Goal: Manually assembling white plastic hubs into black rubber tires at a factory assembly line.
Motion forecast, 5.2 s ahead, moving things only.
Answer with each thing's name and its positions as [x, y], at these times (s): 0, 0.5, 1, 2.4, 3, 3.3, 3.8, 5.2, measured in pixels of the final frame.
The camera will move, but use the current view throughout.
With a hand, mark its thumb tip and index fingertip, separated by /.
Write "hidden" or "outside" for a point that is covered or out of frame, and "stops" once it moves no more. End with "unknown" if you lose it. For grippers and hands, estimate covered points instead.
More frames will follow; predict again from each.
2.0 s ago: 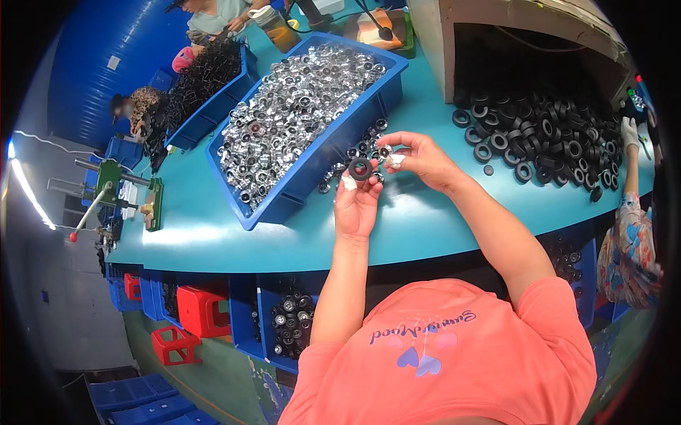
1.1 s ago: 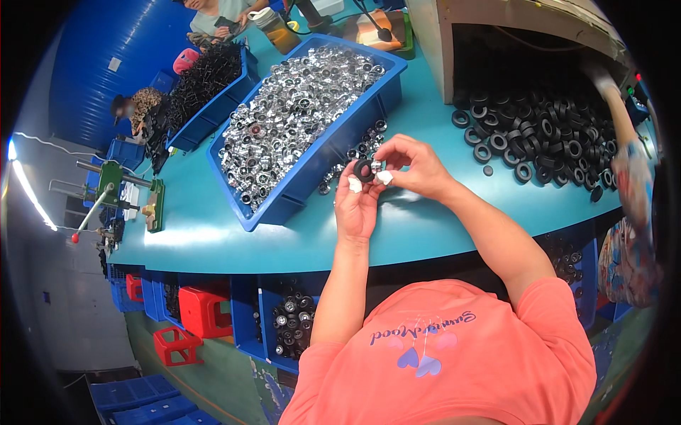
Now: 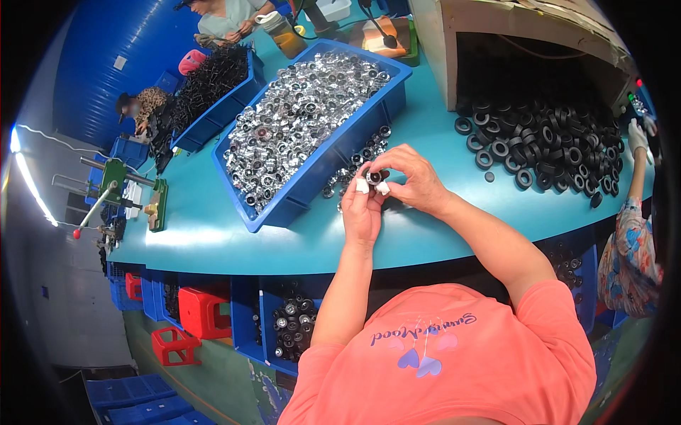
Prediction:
left hand: [361, 179]/[368, 162] [373, 180]/[371, 164] [376, 183]/[373, 173] [391, 185]/[373, 163] [391, 185]/[378, 167] [389, 188]/[374, 169] [289, 329]/[274, 313] [392, 188]/[373, 165]
right hand: [384, 185]/[378, 171] [386, 185]/[381, 172] [389, 183]/[375, 178] [383, 184]/[376, 173] [389, 169]/[377, 171] [386, 176]/[380, 172] [487, 116]/[492, 100] [396, 152]/[388, 140]

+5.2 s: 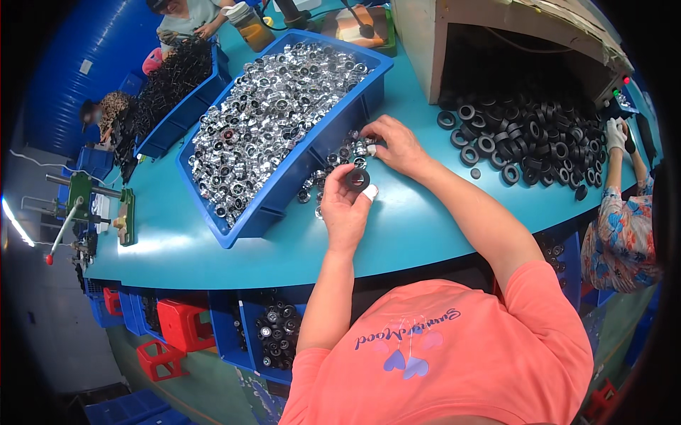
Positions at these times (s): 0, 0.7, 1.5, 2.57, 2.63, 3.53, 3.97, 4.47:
black rubber tire: [358, 180] [355, 182] [350, 184] [348, 185] [348, 185] [338, 181] stops
chrome wheel hub: hidden [360, 163] [352, 178] [348, 185] [348, 185] [356, 162] stops
left hand: [374, 190]/[353, 166] [369, 191]/[350, 168] [369, 186]/[347, 169] [364, 189]/[344, 171] [364, 188]/[344, 171] [327, 187]/[335, 165] [326, 187]/[334, 163] [320, 187]/[332, 163]
right hand: [375, 149]/[366, 137] [366, 161]/[360, 152] [364, 176]/[354, 171] [364, 178]/[352, 176] [364, 178]/[352, 177] [364, 174]/[346, 157] stops

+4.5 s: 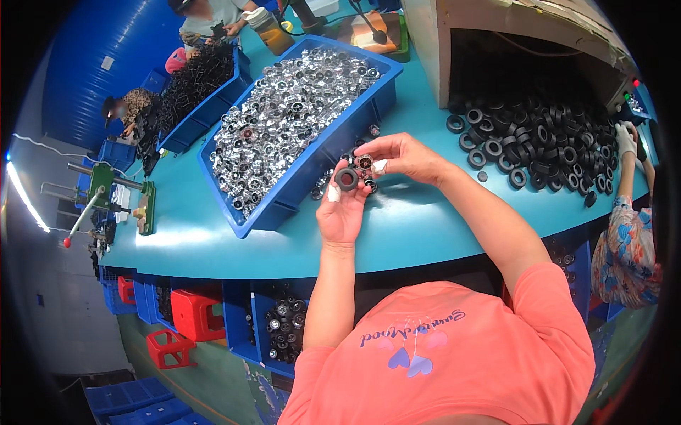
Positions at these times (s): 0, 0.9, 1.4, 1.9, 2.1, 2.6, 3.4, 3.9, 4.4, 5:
black rubber tire: [346, 180] [348, 178] [352, 180] [350, 187] [346, 180] [339, 183] [368, 183] stops
chrome wheel hub: [365, 163] [363, 168] [358, 178] hidden hidden hidden hidden hidden hidden hidden
left hand: [331, 185]/[343, 163] [335, 184]/[344, 163] [351, 185]/[351, 162] [354, 180]/[348, 165] [344, 180]/[342, 167] [344, 180]/[342, 166] [386, 182]/[383, 165] [388, 187]/[384, 167] [394, 189]/[389, 167] [402, 193]/[395, 169]
right hand: [375, 171]/[356, 155] [371, 180]/[361, 163] [367, 185]/[358, 169] [358, 190]/[352, 178] [358, 183]/[352, 171] [343, 184]/[347, 182] [373, 187]/[372, 191] [371, 191]/[366, 185] [372, 187]/[369, 183] [367, 192]/[367, 179]

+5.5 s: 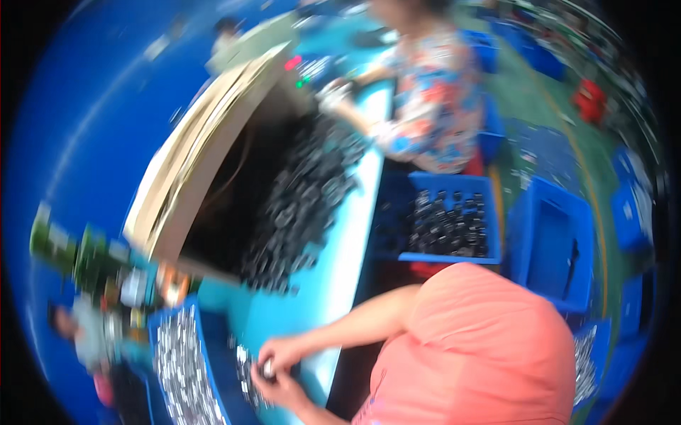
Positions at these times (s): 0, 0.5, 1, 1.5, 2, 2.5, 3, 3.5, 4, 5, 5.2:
black rubber tire: [267, 371] [269, 366] outside hidden hidden hidden hidden hidden hidden hidden hidden
chrome wheel hub: hidden [269, 366] outside hidden hidden hidden hidden hidden hidden hidden hidden
chrome wheel hub: [230, 341] [230, 341] [230, 341] [230, 341] [230, 341] [238, 336] [253, 362] [261, 368] hidden hidden hidden
left hand: [278, 359]/[258, 355] [279, 362]/[258, 358] [311, 420]/[289, 420] [303, 412]/[289, 408] [249, 382]/[250, 362] [248, 383]/[251, 362] [250, 380]/[250, 362] [257, 375]/[255, 362] [262, 374]/[256, 368] [259, 370]/[252, 365] [257, 368]/[251, 364]
right hand: [270, 371]/[262, 368] [274, 363]/[263, 364] [267, 330]/[259, 328] [254, 291]/[251, 286] [247, 346]/[239, 348] [241, 335]/[235, 336] [256, 358]/[251, 359] [271, 367]/[258, 365] [268, 365]/[250, 361] [268, 368]/[259, 368] [267, 366]/[258, 365]

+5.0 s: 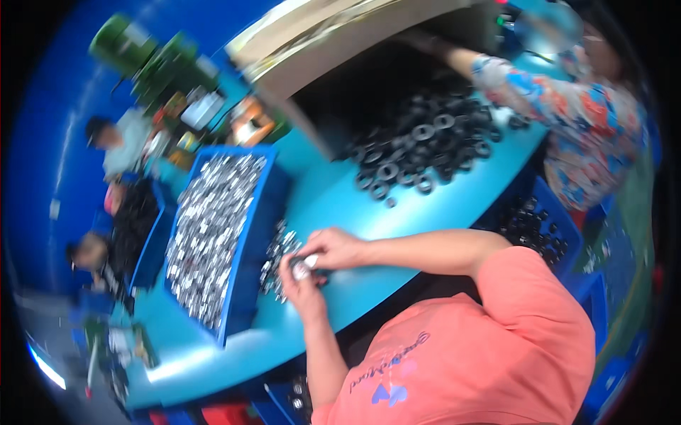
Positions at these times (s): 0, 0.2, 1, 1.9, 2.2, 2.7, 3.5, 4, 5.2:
black rubber tire: [301, 267] [298, 264] [302, 260] [302, 261] [302, 260] [304, 260] [303, 258] [314, 258] [314, 259]
left hand: [298, 264]/[292, 253] [297, 261]/[293, 252] [303, 261]/[297, 249] [303, 259]/[298, 249] [302, 260]/[298, 249] [301, 259]/[297, 248] [313, 259]/[296, 245] [323, 264]/[303, 246] [326, 260]/[307, 246]
right hand: [309, 267]/[298, 260] [310, 265]/[300, 258] [312, 258]/[303, 254] [311, 259]/[303, 256] [313, 259]/[302, 255] [320, 258]/[304, 253] [312, 255]/[304, 254] stops

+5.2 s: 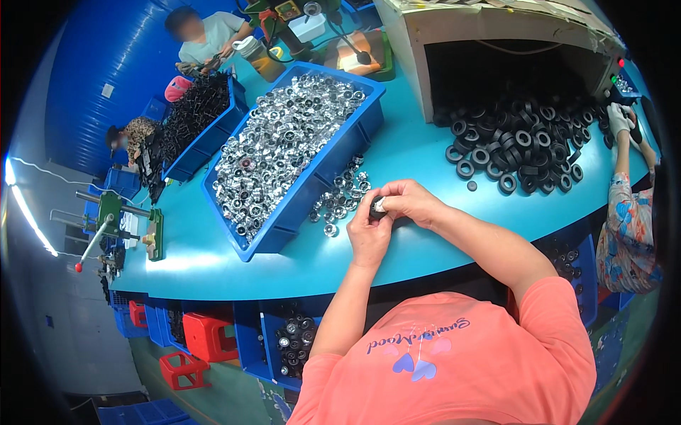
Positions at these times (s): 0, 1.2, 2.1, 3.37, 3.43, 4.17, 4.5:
left hand: [388, 213]/[376, 192] [387, 212]/[374, 189] [382, 227]/[368, 206] [392, 209]/[376, 185] [390, 210]/[374, 188] [385, 212]/[372, 194] [378, 213]/[363, 186]
right hand: [379, 205]/[376, 204] [381, 207]/[373, 201] [379, 200]/[372, 203] [378, 190]/[380, 194] [378, 178]/[378, 185] [381, 179]/[372, 169] [378, 170]/[371, 158]

